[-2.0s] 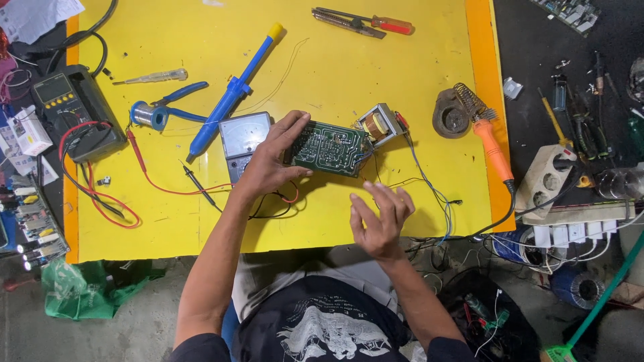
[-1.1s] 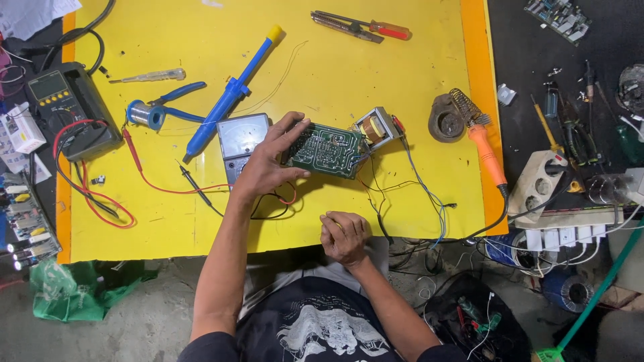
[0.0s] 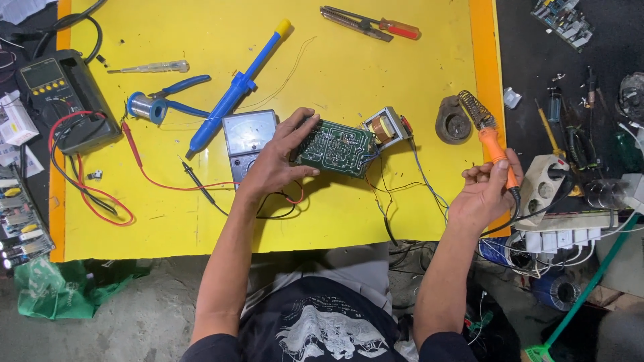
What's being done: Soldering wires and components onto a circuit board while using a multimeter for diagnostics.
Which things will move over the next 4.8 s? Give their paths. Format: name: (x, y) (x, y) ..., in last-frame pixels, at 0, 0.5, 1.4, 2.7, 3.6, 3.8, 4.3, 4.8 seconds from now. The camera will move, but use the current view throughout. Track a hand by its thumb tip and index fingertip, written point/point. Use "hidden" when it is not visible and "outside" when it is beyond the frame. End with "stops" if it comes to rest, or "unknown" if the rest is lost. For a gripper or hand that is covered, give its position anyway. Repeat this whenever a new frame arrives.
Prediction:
green circuit board: (331, 147) (332, 149) (334, 150) (332, 153) (330, 162) stops
left hand: (319, 174)/(318, 116) (319, 175)/(318, 116) (328, 172)/(327, 124) (337, 182)/(327, 120) (344, 190)/(318, 136) (343, 190)/(317, 137) stops
right hand: (507, 160)/(502, 160) (501, 162)/(507, 148) (401, 210)/(399, 204) (417, 215)/(413, 216) (412, 159)/(420, 147) (408, 196)/(411, 183) (397, 202)/(405, 183) (395, 193)/(388, 187)

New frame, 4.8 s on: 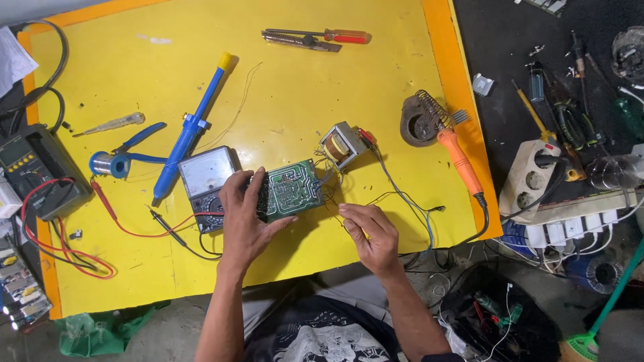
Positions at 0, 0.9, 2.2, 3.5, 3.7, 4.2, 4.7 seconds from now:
black power cord with plug: (369, 255) (369, 255) (392, 264) (315, 309) (395, 301) (422, 337) (426, 334)
left hand: (295, 218)/(263, 169) (320, 177)/(319, 172) (389, 283)/(379, 261) outside (404, 359)/(383, 358) outside/(394, 356) (420, 342)/(421, 342)
right hand: (346, 220)/(338, 214) (338, 178)/(330, 175) (389, 267)/(398, 259) (387, 304)/(375, 299) (386, 321)/(388, 307) (407, 351)/(415, 361) (394, 357)/(400, 360)

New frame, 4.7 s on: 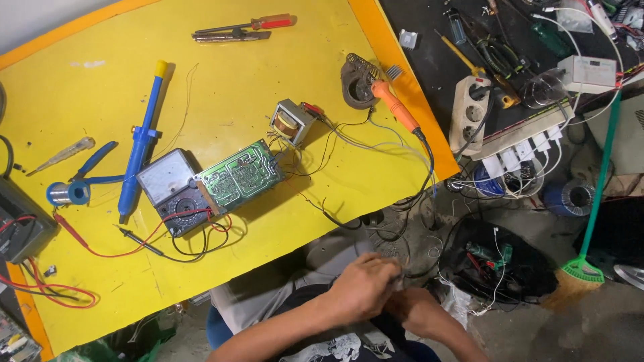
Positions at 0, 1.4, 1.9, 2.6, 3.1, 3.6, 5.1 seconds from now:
black power cord with plug: (404, 276) hidden (425, 200) (407, 204) stops
left hand: (396, 280)/(397, 280) (421, 269)/(410, 242) (353, 287)/(353, 272) (337, 298)/(343, 287) (191, 217)/(177, 201) (202, 191)/(180, 184) (208, 195)/(192, 179)

